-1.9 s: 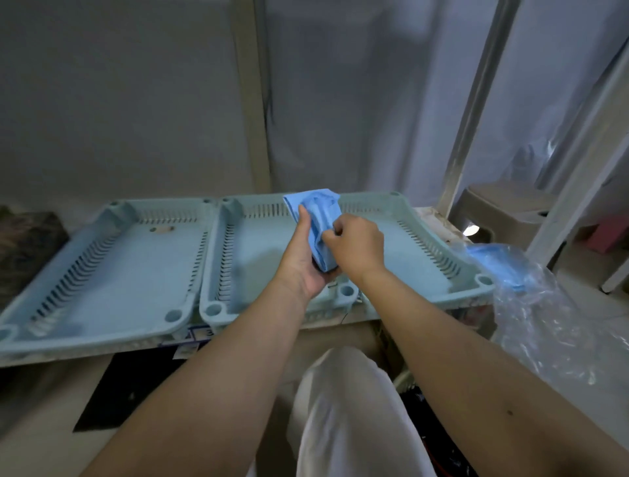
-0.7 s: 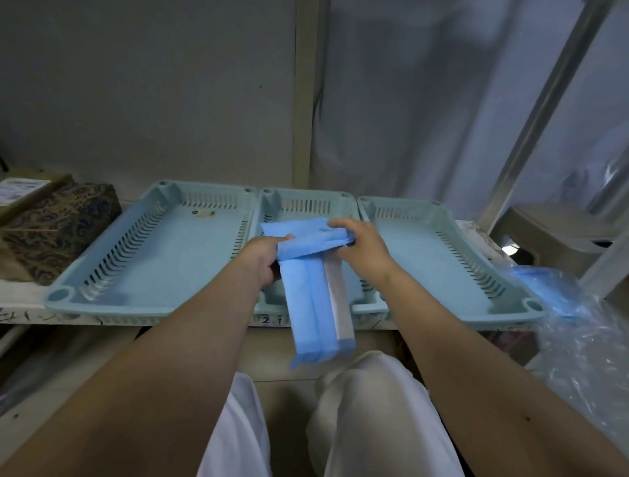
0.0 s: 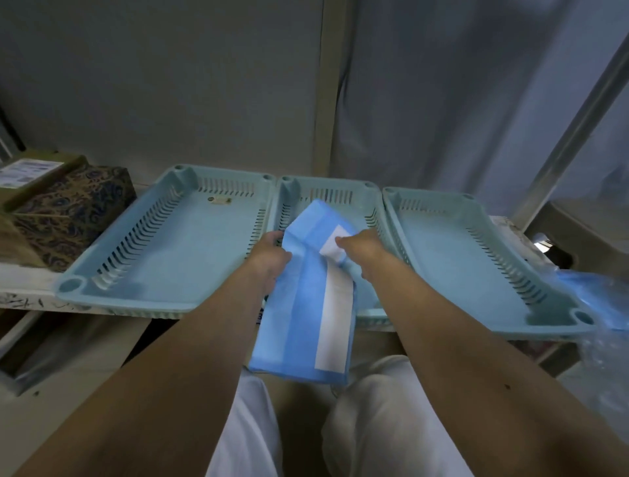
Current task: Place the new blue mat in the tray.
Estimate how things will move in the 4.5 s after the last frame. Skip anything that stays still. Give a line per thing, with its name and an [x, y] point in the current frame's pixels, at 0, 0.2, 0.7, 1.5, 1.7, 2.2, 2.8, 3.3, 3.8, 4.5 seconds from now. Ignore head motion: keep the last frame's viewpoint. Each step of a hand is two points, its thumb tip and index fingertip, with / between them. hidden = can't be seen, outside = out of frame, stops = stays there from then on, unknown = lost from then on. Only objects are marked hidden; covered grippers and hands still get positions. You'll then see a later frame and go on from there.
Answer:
blue and white absorbent mat: [310, 293] [310, 302] [319, 303] [319, 283] [305, 282] [287, 299] [293, 302] [307, 285] [338, 287] [348, 298]
left hand: [287, 255]/[287, 235] [283, 258]/[290, 249] [315, 251]/[310, 262] [257, 222]/[257, 213] [229, 230]/[230, 209] [201, 268]/[194, 249] [294, 273]/[281, 257] [288, 270]/[272, 252] [289, 268]/[272, 248] [322, 275]/[302, 256]
right hand: [336, 237]/[354, 236] [333, 272]/[338, 274] [342, 270]/[343, 271] [379, 253]/[375, 250] [391, 248]/[388, 243] [359, 264]/[372, 259] [334, 289]/[344, 289] [401, 231]/[398, 216] [481, 259]/[483, 255] [384, 252]/[392, 242]

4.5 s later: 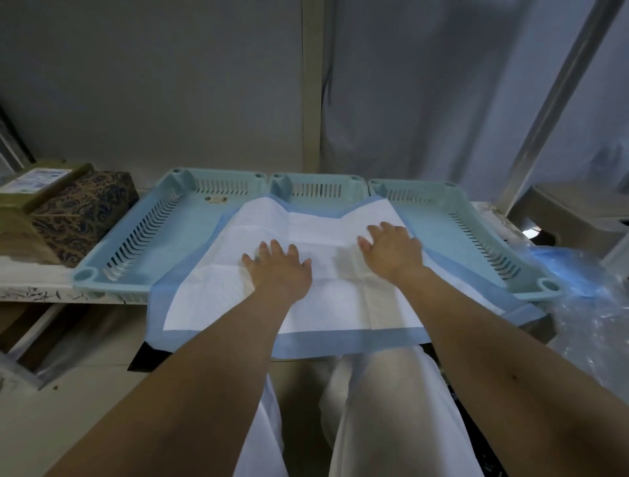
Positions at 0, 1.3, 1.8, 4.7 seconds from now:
blue and white absorbent mat: [332, 277] [309, 273] [300, 256] [268, 222]
left hand: [306, 257]/[289, 242] [252, 267]/[243, 266] [243, 232]/[238, 223] [152, 160]/[127, 138]
right hand: [362, 234]/[371, 225] [325, 256]/[340, 278] [321, 223]/[325, 225] [345, 149]/[351, 146]

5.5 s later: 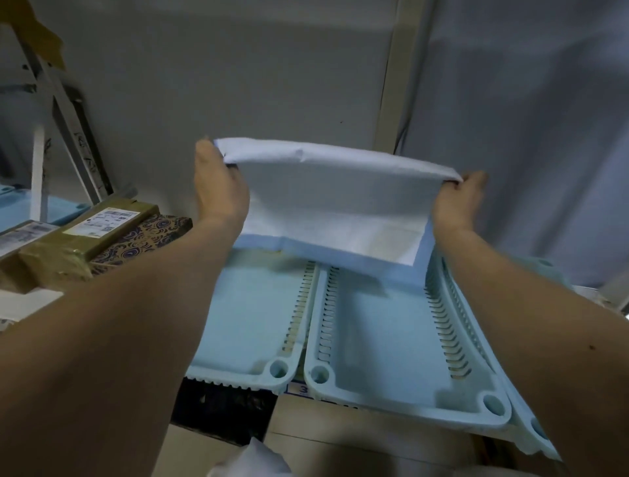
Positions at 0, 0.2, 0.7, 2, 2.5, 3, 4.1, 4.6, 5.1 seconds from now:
blue and white absorbent mat: [334, 202] [329, 195] [333, 301] [327, 340] [329, 339] [326, 338] [326, 338] [326, 336] [331, 329]
left hand: [221, 164]/[219, 152] [222, 176]/[202, 143] [221, 283]/[217, 308] [236, 285]/[222, 287] unknown
right hand: [456, 183]/[461, 179] [453, 193]/[456, 191] [470, 289]/[460, 306] [412, 290]/[421, 289] [406, 281]/[421, 288] [410, 291]/[415, 297] [411, 294]/[421, 296] [405, 298]/[413, 298] [353, 291]/[357, 292]

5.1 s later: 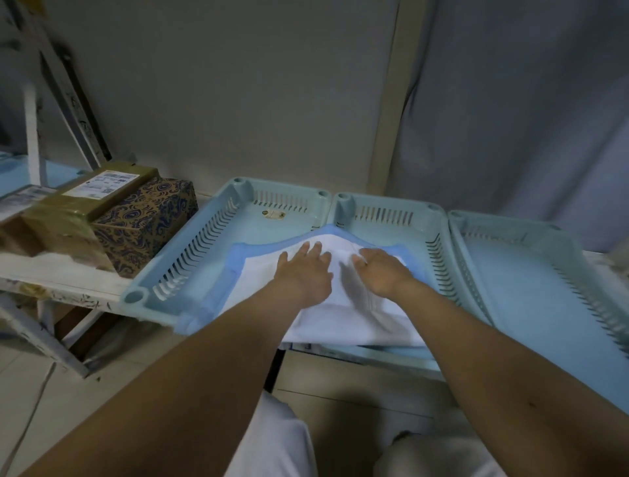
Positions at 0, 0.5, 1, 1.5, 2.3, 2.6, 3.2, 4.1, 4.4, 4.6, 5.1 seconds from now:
blue and white absorbent mat: [334, 290] [327, 286] [324, 298] [324, 293] [329, 286] [328, 283] [323, 282] [327, 286] [319, 284] [313, 286] [311, 285]
left hand: [328, 267]/[326, 247] [320, 310]/[324, 296] [311, 353]/[321, 299] [305, 327]/[318, 291] [282, 322]/[297, 283] [279, 314]/[292, 281] [279, 316]/[290, 278] [283, 322]/[300, 280] [297, 316]/[304, 285] [284, 323]/[290, 272] [256, 320]/[261, 276]
right hand: [356, 253]/[360, 255] [331, 302]/[326, 305] [327, 329]/[325, 330] [333, 324]/[329, 312] [382, 322]/[371, 306] [404, 322]/[392, 306] [440, 320]/[429, 306] [420, 332]/[424, 301] [317, 324]/[321, 305] [326, 317]/[323, 305] [331, 319]/[326, 303]

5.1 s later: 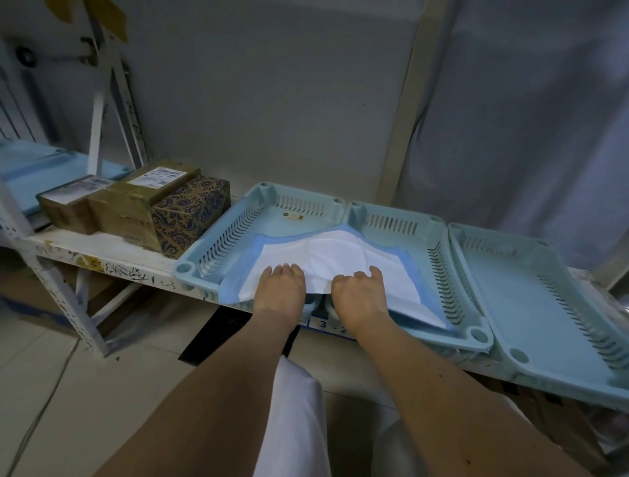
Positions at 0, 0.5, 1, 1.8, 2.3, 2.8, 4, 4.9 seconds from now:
blue and white absorbent mat: [332, 268] [332, 268] [331, 270] [336, 269] [335, 273] [338, 270] [343, 260] [321, 243]
left hand: [285, 294]/[290, 258] [255, 301]/[257, 271] [257, 305]/[251, 268] [302, 297]/[309, 274] [298, 299]/[305, 269] [295, 303]/[304, 278] [269, 287]/[275, 270] [349, 309]/[342, 313]
right hand: [348, 295]/[344, 283] [357, 302]/[349, 284] [355, 303]/[346, 284] [345, 299]/[339, 287] [379, 306]/[371, 286] [428, 303]/[421, 291] [425, 257]/[416, 274] [369, 210]/[352, 189]

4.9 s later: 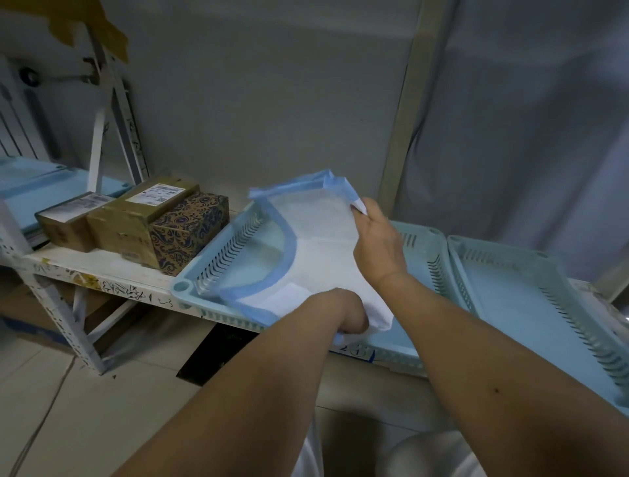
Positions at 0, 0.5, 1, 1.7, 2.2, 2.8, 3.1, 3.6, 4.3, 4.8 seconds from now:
blue and white absorbent mat: [319, 261] [323, 284] [331, 279] [309, 271] [278, 277] [285, 278] [286, 277] [284, 280] [285, 284] [283, 286]
left hand: [349, 327]/[342, 332] [278, 264]/[273, 260] [287, 238]/[281, 238] [258, 225]/[251, 226] [243, 212]/[236, 211] [250, 226]/[244, 223] [262, 232]/[258, 209] [283, 231]/[270, 217] [283, 229]/[265, 222] [284, 231]/[271, 219]
right hand: [367, 227]/[350, 206] [380, 235]/[366, 206] [385, 228]/[372, 202] [369, 219]/[361, 213] [325, 231]/[327, 227] [321, 242]/[325, 238] [325, 240]/[331, 234] [297, 237]/[318, 224] [292, 239]/[318, 232] [296, 237]/[324, 233]

